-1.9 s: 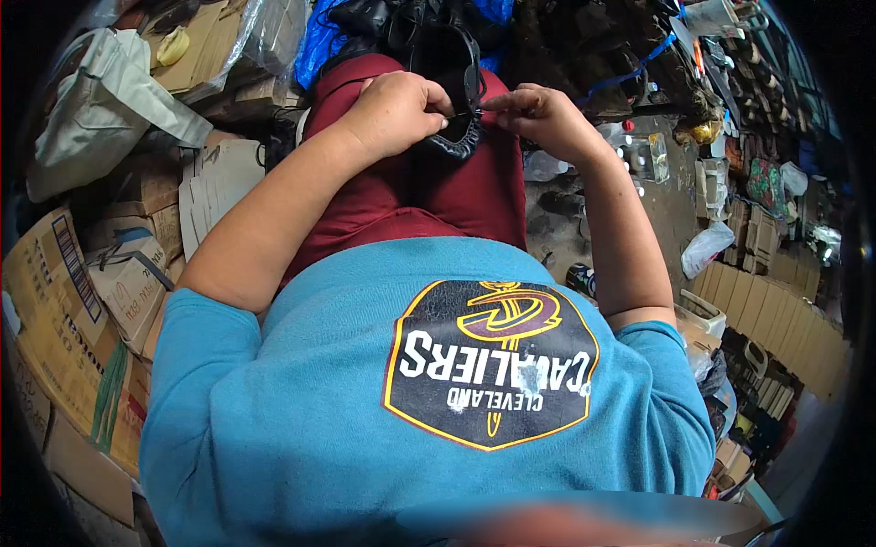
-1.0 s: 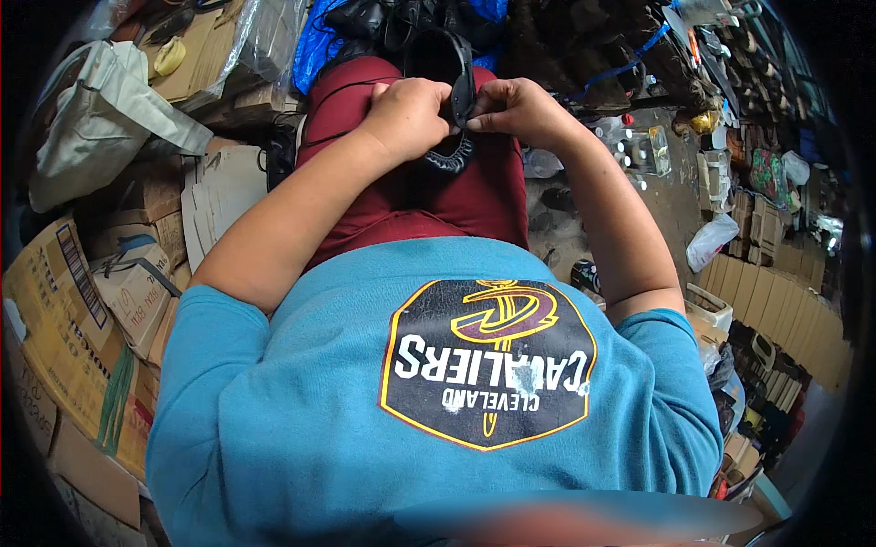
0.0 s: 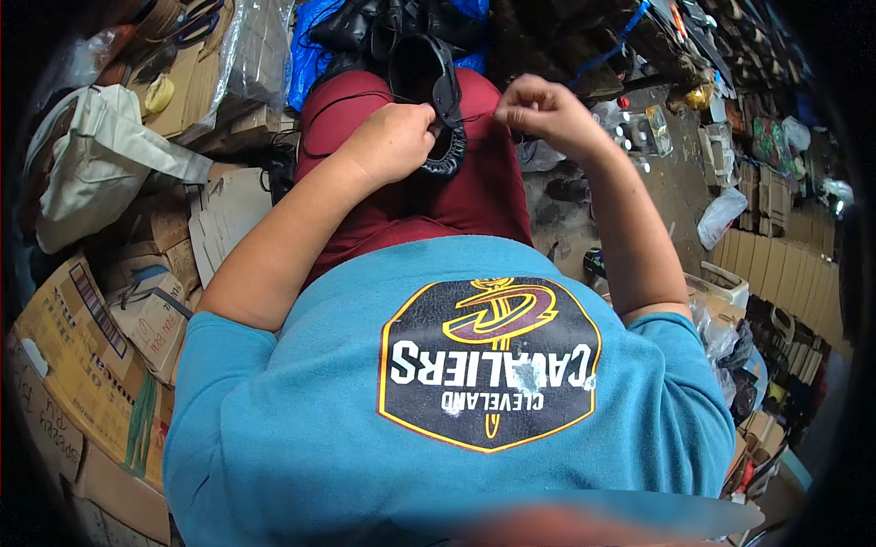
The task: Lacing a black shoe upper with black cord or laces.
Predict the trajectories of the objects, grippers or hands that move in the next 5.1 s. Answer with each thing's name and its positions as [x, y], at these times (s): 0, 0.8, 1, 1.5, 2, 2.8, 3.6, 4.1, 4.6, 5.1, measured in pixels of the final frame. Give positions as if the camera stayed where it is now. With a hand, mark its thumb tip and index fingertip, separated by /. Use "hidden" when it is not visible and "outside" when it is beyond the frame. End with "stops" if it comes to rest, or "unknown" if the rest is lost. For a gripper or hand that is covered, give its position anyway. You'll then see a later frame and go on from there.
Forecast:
thin black cord: [349, 97] [365, 95] [376, 137] [380, 127] [476, 127] [474, 127] [411, 137] [410, 137] [410, 136] [376, 98]
metal lacing needle: hidden hidden hidden [505, 140] [493, 112] [469, 119] hidden hidden hidden [476, 129]
left hand: [431, 132]/[428, 131] [390, 141]/[404, 135] [316, 167]/[325, 159] [338, 157]/[335, 152] [384, 113]/[388, 78] [443, 119]/[452, 108] [431, 121]/[452, 113] [435, 112]/[448, 107] [373, 177]/[375, 153] [284, 32]/[273, 68]
right hand: [498, 118]/[499, 117] [490, 117]/[480, 112] [552, 112]/[553, 110] [516, 146]/[521, 135] [511, 122]/[507, 112] [477, 120]/[476, 115] [480, 134]/[468, 124] [474, 121]/[468, 120] [574, 110]/[552, 110] [535, 190]/[551, 202]

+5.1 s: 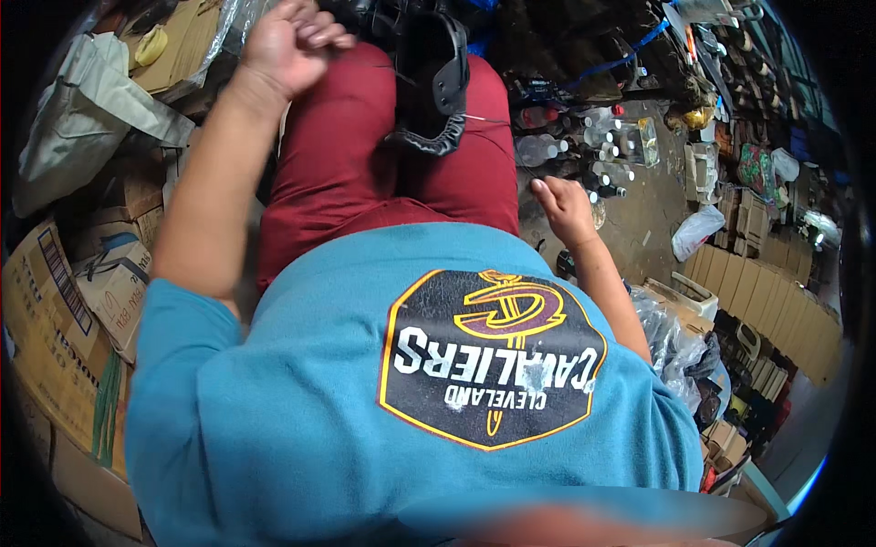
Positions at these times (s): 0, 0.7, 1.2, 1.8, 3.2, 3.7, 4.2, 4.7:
black leather shoe upper: [431, 82] [435, 84] [436, 79] [436, 78] [437, 77] [381, 81] [402, 66] [433, 87]
thin black cord: [383, 71] [442, 101] [485, 128] [463, 89] [356, 57] [448, 76] [433, 57] [475, 99]
left hand: outside/[284, 25] [450, 106]/[445, 60] [427, 80]/[412, 36] [402, 101]/[440, 83] [448, 106]/[453, 93] [318, 99]/[310, 98] [378, 75]/[374, 73] [412, 112]/[416, 101]
right hand: [526, 185]/[539, 199] [469, 115]/[490, 120] [508, 125]/[496, 109] [490, 117]/[469, 68] [472, 114]/[473, 86] [561, 104]/[561, 108] [427, 80]/[429, 72] [507, 120]/[505, 110]

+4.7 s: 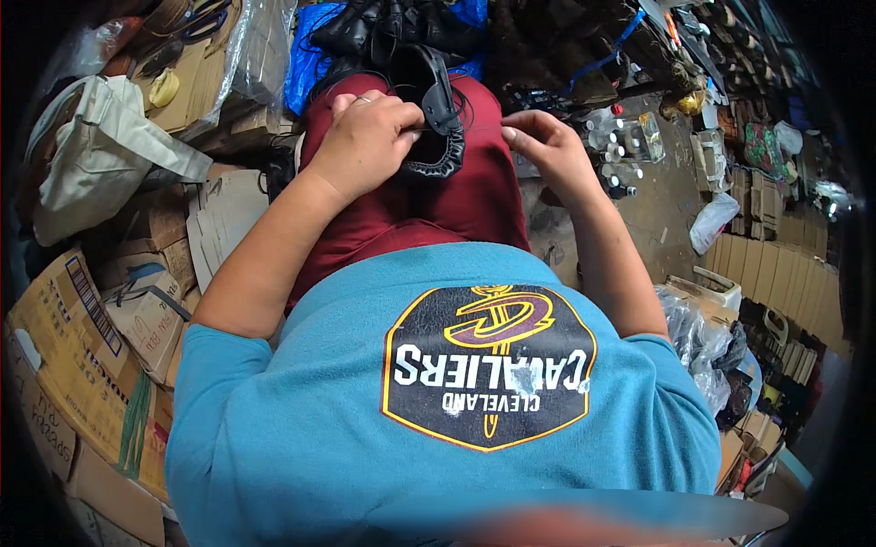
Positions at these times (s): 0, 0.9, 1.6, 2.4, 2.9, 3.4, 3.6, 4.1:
black leather shoe upper: [428, 109] [430, 71] [430, 71] [489, 32] [434, 85] [329, 97] [325, 122] [333, 122]
thin black cord: [469, 116] [481, 93] [459, 103] [447, 71] [435, 41] [541, 54] [569, 70] [557, 70]
metal lacing needle: hidden hidden hidden hidden [449, 52] [661, 104] hidden hidden
left hand: [412, 135]/[414, 124] [433, 114]/[449, 129] [195, 238]/[199, 229] [433, 21]/[452, 0] [398, 49]/[415, 12] [292, 57]/[301, 36] [303, 89]/[320, 74] [316, 95]/[324, 90]
right hand: [503, 133]/[501, 123] [553, 14]/[521, 14] [641, 124]/[632, 129] [526, 119]/[526, 96] [458, 65]/[447, 69] [707, 119]/[683, 83] [796, 149]/[793, 124] unknown

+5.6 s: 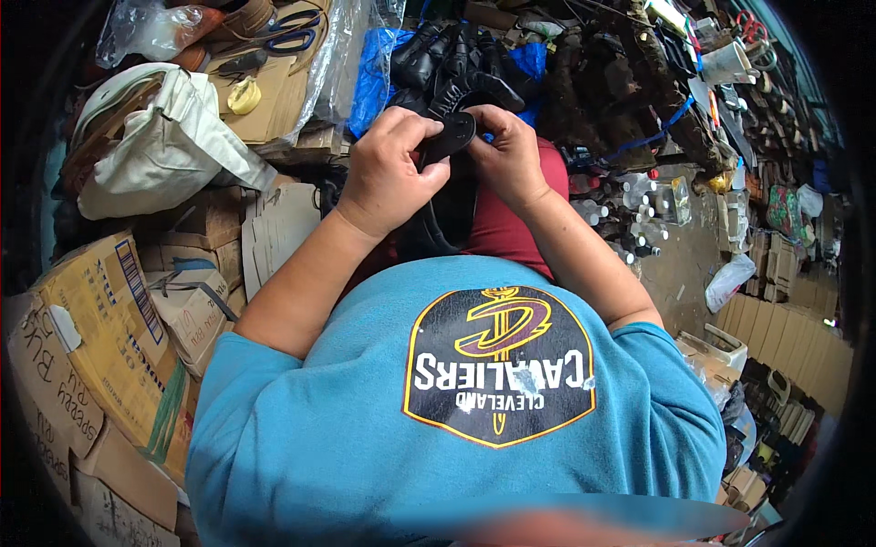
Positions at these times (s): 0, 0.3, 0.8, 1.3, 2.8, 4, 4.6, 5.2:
black leather shoe upper: [445, 171] [452, 170] [403, 136] [389, 135] [425, 132] [492, 157] [525, 203] [491, 156]
thin black cord: hidden hidden [447, 206] [441, 205] [523, 195] [547, 228] [553, 248] [549, 202]
left hand: [438, 154]/[438, 131] [439, 143]/[446, 123] [393, 129]/[427, 126] [421, 139]/[417, 103] [444, 160]/[441, 152] [506, 167]/[505, 159] [494, 314]/[469, 299] [514, 169]/[514, 155]
right hand: [457, 133]/[459, 118] [464, 130]/[465, 111] [448, 152]/[447, 140] [451, 163]/[453, 161] [638, 284]/[640, 280] [599, 192]/[589, 232] [601, 288]/[581, 270] [677, 227]/[670, 212]

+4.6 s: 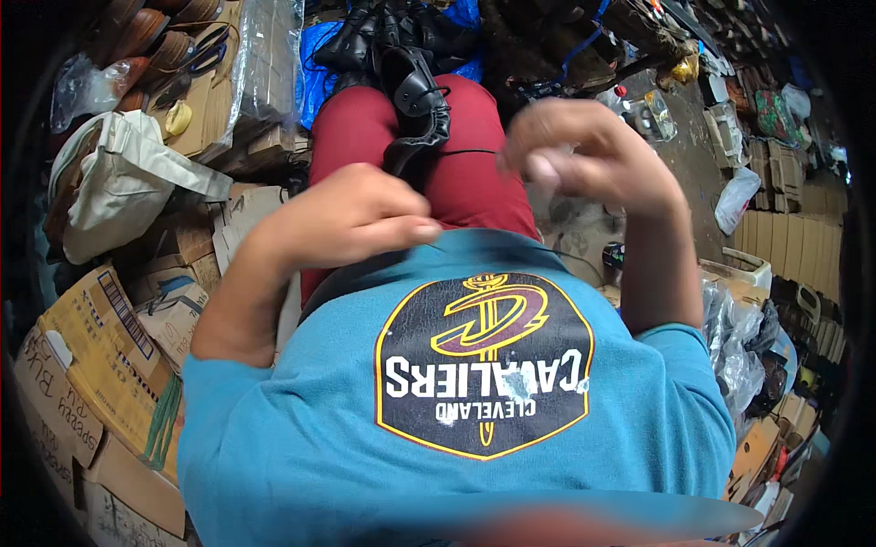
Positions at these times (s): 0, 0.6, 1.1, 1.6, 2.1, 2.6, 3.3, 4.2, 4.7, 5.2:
black leather shoe upper: [413, 108] [424, 101] [427, 97] [436, 96] [428, 99] [435, 102] [451, 104] [437, 108] [431, 101] [430, 103]
thin black cord: [472, 152] [475, 117] [356, 119] [520, 125] [460, 99] [443, 117] [449, 115] [481, 102] [338, 124] [360, 114]
metal lacing needle: hidden hidden [786, 192] [631, 127] [467, 110] [479, 110] [494, 110] [481, 115] [453, 122] [423, 130]
left hand: [427, 247]/[404, 239] [444, 103]/[444, 92] [282, 127]/[285, 132] [452, 111]/[444, 91] [435, 111]/[432, 96] [431, 101]/[455, 95] [467, 102]/[486, 92] [453, 105]/[458, 100] [435, 122]/[436, 106] [321, 118]/[323, 110]
right hand: [538, 177]/[517, 170] [632, 101]/[619, 89] [830, 213]/[836, 195] [705, 116]/[694, 85] [482, 116]/[472, 107] [480, 116]/[473, 107] [500, 108]/[495, 107] [494, 119]/[499, 117] [447, 136]/[444, 67] [448, 135]/[439, 82]

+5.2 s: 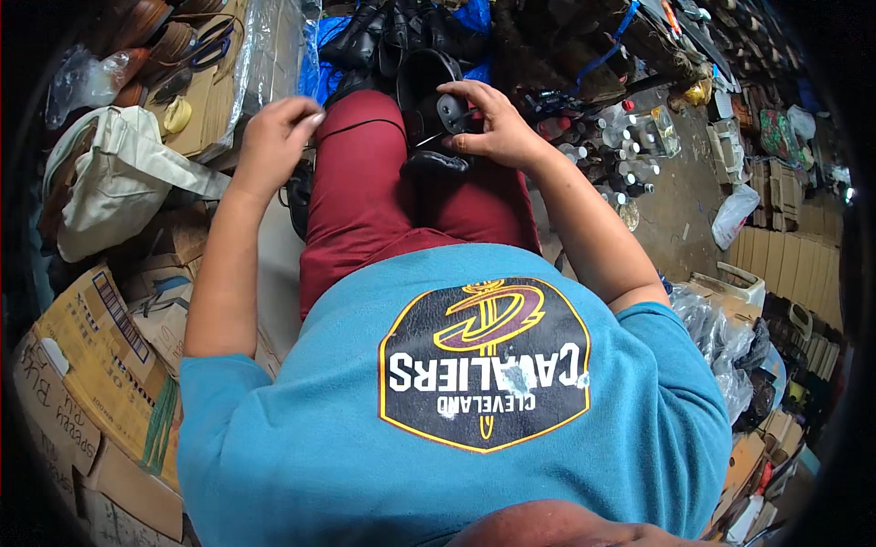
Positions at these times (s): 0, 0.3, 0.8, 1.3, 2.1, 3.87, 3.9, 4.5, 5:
thin black cord: [363, 122] [334, 131] [371, 134] [360, 125] [331, 132] [489, 137] [488, 137] [491, 149] [468, 128]
metal lacing needle: [427, 141] [400, 143] [354, 148] [302, 120] [441, 132] [553, 79] [571, 78] [516, 106] [470, 133]
left hand: [322, 125]/[324, 117] [434, 146]/[433, 141] [337, 151]/[339, 144] [230, 86]/[235, 90] [422, 133]/[431, 123] [449, 131]/[447, 125] [447, 133]/[448, 128] [441, 139]/[440, 129] [440, 140]/[447, 132]
right hand: [452, 147]/[444, 92] [445, 157]/[441, 99] [453, 154]/[443, 99] [450, 153]/[437, 98] [474, 122]/[472, 103] [566, 78]/[556, 80] [590, 69]/[576, 69] [612, 197]/[609, 187] [486, 141]/[479, 129]

